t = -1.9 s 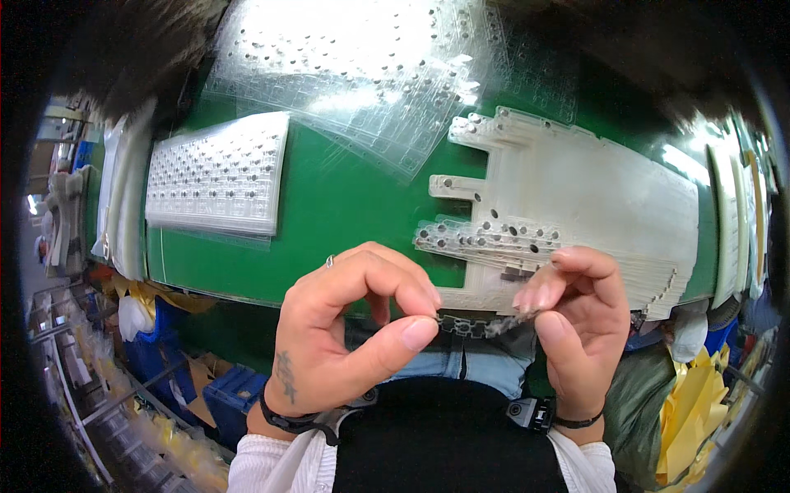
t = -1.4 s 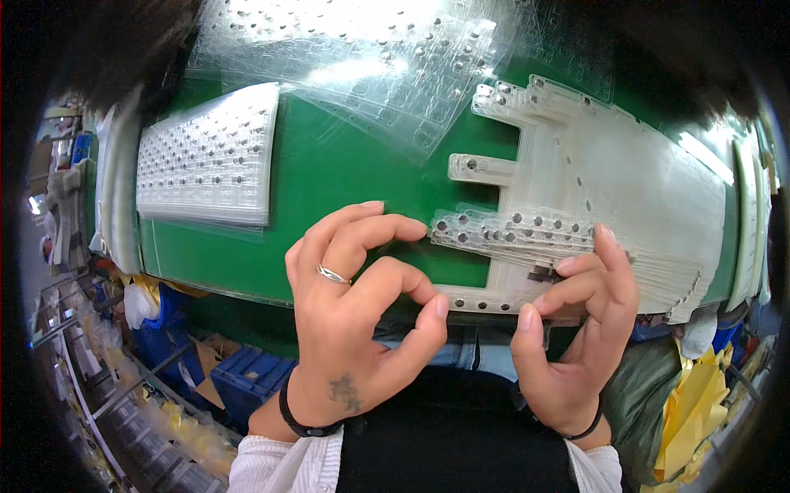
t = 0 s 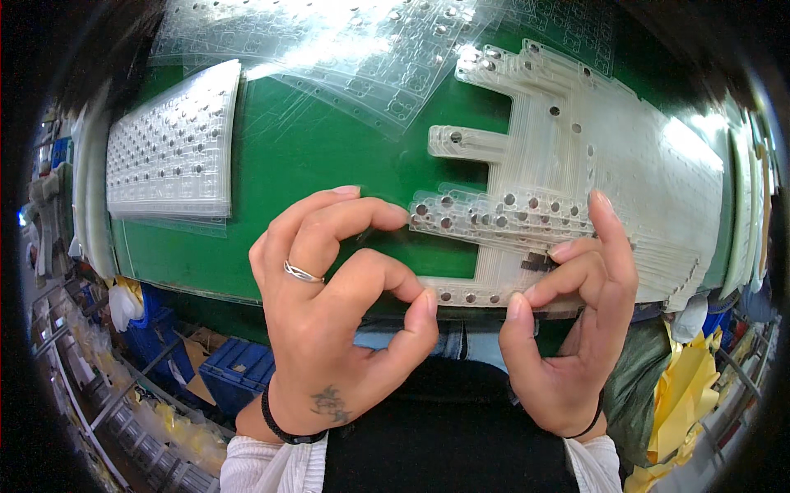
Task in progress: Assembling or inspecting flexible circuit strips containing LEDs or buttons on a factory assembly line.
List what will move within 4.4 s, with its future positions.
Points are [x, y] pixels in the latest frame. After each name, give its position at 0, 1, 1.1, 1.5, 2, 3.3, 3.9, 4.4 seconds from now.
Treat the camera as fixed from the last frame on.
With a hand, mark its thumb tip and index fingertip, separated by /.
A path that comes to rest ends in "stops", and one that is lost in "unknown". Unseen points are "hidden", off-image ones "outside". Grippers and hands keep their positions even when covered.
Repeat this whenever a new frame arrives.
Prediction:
clear button strip: [472, 297] [466, 292] [476, 295] [510, 307] hidden hidden hidden hidden
clear button strip: hidden hidden hidden hidden hidden [493, 332] [501, 344] [482, 294]
bunch of translucent membrane circuit sheets: [586, 179] [594, 179] [599, 183] [607, 191] [631, 194] [635, 193] [624, 191] [600, 181]
left hand: [400, 302]/[386, 302] [386, 276]/[385, 251] [409, 284]/[413, 259] [414, 275]/[416, 264] [482, 327]/[493, 216] [416, 341]/[404, 333] [425, 372]/[416, 355] [417, 298]/[403, 299]
right hand: [524, 307]/[590, 200] [527, 281]/[573, 195] [525, 286]/[577, 196] [576, 301]/[649, 217] [597, 274]/[663, 189] [539, 330]/[575, 250] [547, 339]/[567, 321] [529, 303]/[543, 301]

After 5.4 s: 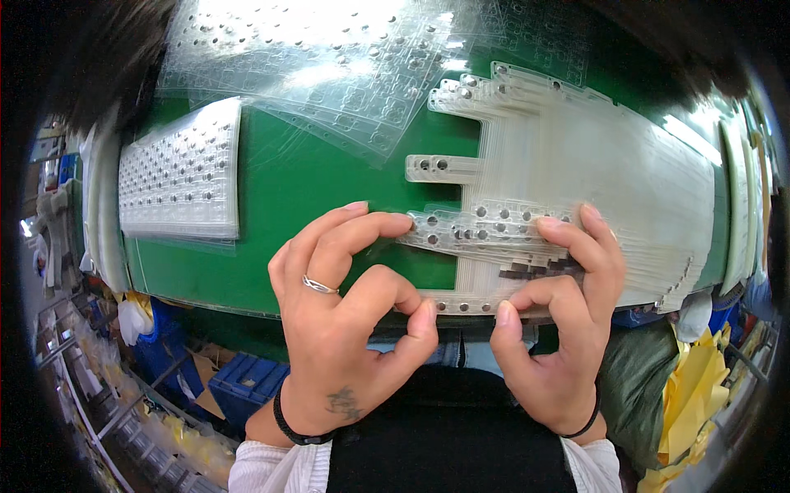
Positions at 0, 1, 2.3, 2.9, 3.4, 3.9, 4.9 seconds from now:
clear sheet of button strips: [183, 173] [183, 173] [183, 173] [178, 177] [352, 230] [373, 317] [359, 342]
bunch of translucent membrane circuit sheets: [570, 191] [589, 202] [616, 198] [596, 190] [607, 189] stops
left hand: [403, 312]/[392, 315] [406, 292]/[410, 273] [465, 283]/[495, 209] [210, 207]/[182, 180] [470, 387]/[466, 325] [450, 346]/[441, 317] [420, 373]/[399, 353]
right hand: [521, 314]/[529, 308] [495, 312]/[538, 254] [598, 273]/[626, 193] [561, 275]/[581, 216] [533, 318]/[502, 217] [516, 353]/[555, 260] [513, 341]/[528, 313]

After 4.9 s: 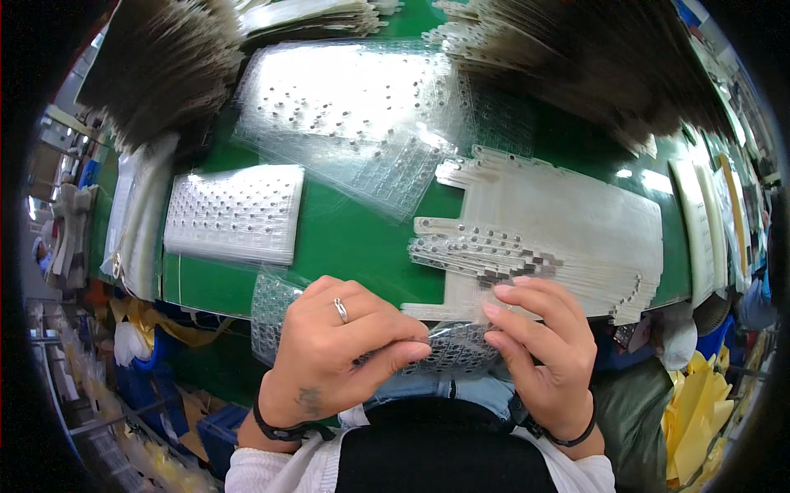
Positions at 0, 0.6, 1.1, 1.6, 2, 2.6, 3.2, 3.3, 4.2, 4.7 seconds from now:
clear button strip: hidden hidden hidden hidden hidden hidden [485, 301] [482, 297] [464, 316] [456, 318]
clear button strip: hidden hidden hidden hidden hidden hidden [580, 214] [568, 208] [538, 214] [558, 208]
clear sheet of button strips: [383, 330] [377, 330] [364, 343] [363, 334] [340, 321] [338, 338] [314, 205] stops
left hand: [424, 352]/[410, 337] [410, 341]/[397, 325] [420, 359]/[413, 342] [423, 351]/[410, 334] [400, 318]/[385, 309] [401, 361]/[405, 330] [303, 199]/[309, 153] [338, 252]/[340, 198] [419, 304]/[416, 284] [415, 325]/[402, 320]
right hand: [489, 338]/[494, 308] [477, 363]/[475, 311] [476, 385]/[452, 335] [477, 336]/[469, 274] [481, 434]/[464, 358] [441, 343]/[427, 276] [527, 317]/[588, 239] [528, 313]/[581, 238] [505, 332]/[553, 238] [493, 331]/[553, 242]

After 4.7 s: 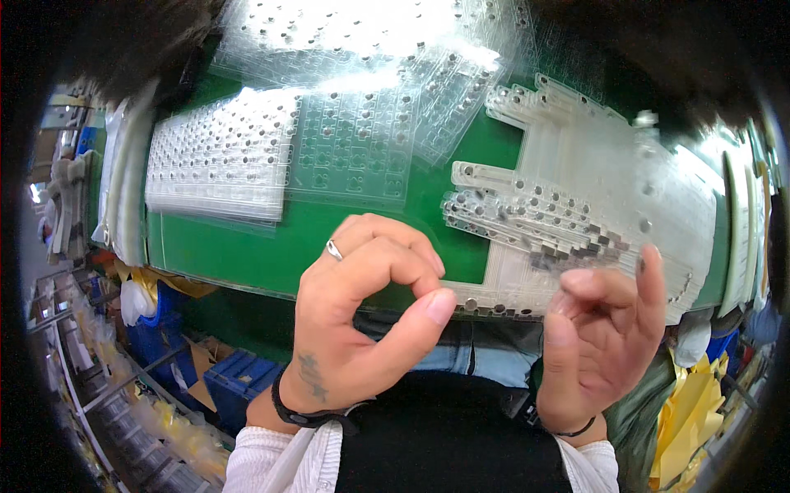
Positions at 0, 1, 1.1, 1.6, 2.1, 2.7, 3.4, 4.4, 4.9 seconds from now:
clear button strip: [496, 309] [477, 302] [477, 302] [470, 301] [473, 299] [484, 306] hidden hidden hidden
clear button strip: [646, 185] [619, 174] [612, 171] [633, 179] [652, 186] [669, 193] hidden hidden hidden
left hand: [442, 317]/[424, 307] [423, 305]/[410, 307] [421, 305]/[406, 308] [415, 304]/[394, 303] [406, 275]/[406, 264] [417, 241]/[427, 216] [430, 273]/[445, 223] [451, 321]/[445, 311] [447, 324]/[438, 313]
right hand: [537, 328]/[633, 229] [521, 315]/[607, 211] [523, 312]/[601, 211] [520, 313]/[564, 218] [526, 294]/[576, 214] [591, 305]/[656, 231] [567, 323]/[644, 232] [537, 322]/[584, 239] [547, 331]/[585, 253]

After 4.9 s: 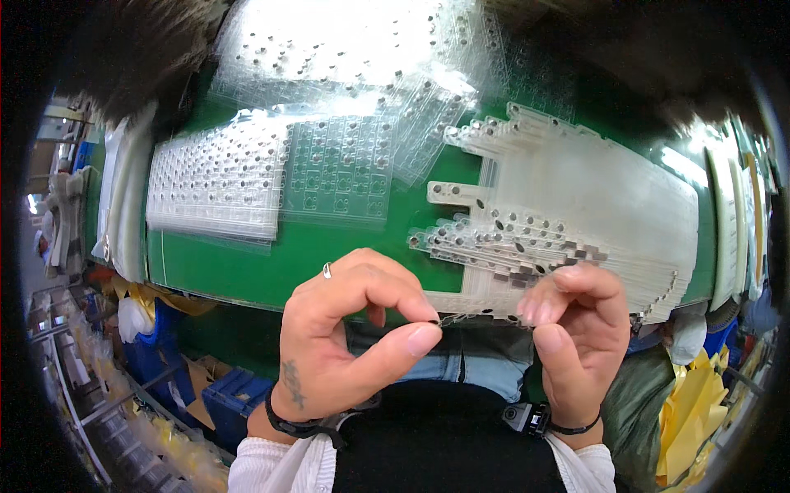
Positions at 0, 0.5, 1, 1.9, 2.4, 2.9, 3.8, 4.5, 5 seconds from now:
clear button strip: [484, 318] [448, 332] [473, 313] [469, 312] [467, 311] [471, 309] [441, 297] hidden hidden
clear button strip: hidden hidden hidden hidden hidden hidden [592, 179] [536, 247] [478, 306]
bunch of translucent membrane circuit sheets: [570, 216] [570, 216] [565, 214] [557, 214] [553, 211] [564, 217] [602, 224] [588, 219] [581, 212]
left hand: [431, 330]/[423, 319] [402, 329]/[393, 329] [425, 318]/[413, 316] [417, 319]/[410, 317] [415, 318]/[405, 315] [421, 304]/[414, 291] [354, 230]/[363, 192] [434, 311]/[424, 270] [437, 312]/[427, 265]
right hand: [527, 334]/[558, 260] [481, 342]/[512, 279] [511, 322]/[570, 236] [515, 325]/[559, 231] [515, 324]/[546, 231] [486, 308]/[524, 246] [541, 308]/[602, 233] [569, 260]/[603, 177] [539, 400]/[518, 322]

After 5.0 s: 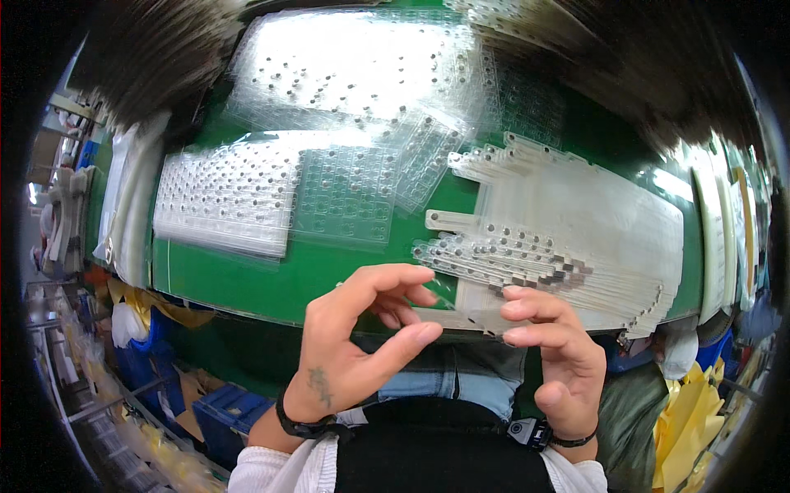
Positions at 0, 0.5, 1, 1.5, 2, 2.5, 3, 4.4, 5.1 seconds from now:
clear button strip: [469, 319] [467, 323] [467, 335] [467, 343] [452, 328] [451, 329] [452, 327] [476, 331] hidden
bunch of translucent membrane circuit sheets: [568, 234] [568, 234] [568, 234] [568, 234] [551, 231] [548, 228] [549, 230] [568, 231] [562, 234]
left hand: [432, 325]/[423, 283] [426, 311]/[425, 295] [419, 341]/[412, 335] [417, 342]/[406, 337] [403, 330]/[393, 327] [403, 332]/[394, 327] [399, 329]/[388, 325] [438, 293]/[446, 235] [278, 250]/[276, 209]
right hand: [526, 403]/[506, 334] [532, 403]/[499, 346] [501, 341]/[521, 287] [506, 350]/[519, 336] [497, 334]/[504, 332] [500, 337]/[505, 334] [495, 336]/[503, 331] [565, 309]/[592, 231] [501, 347]/[548, 261]

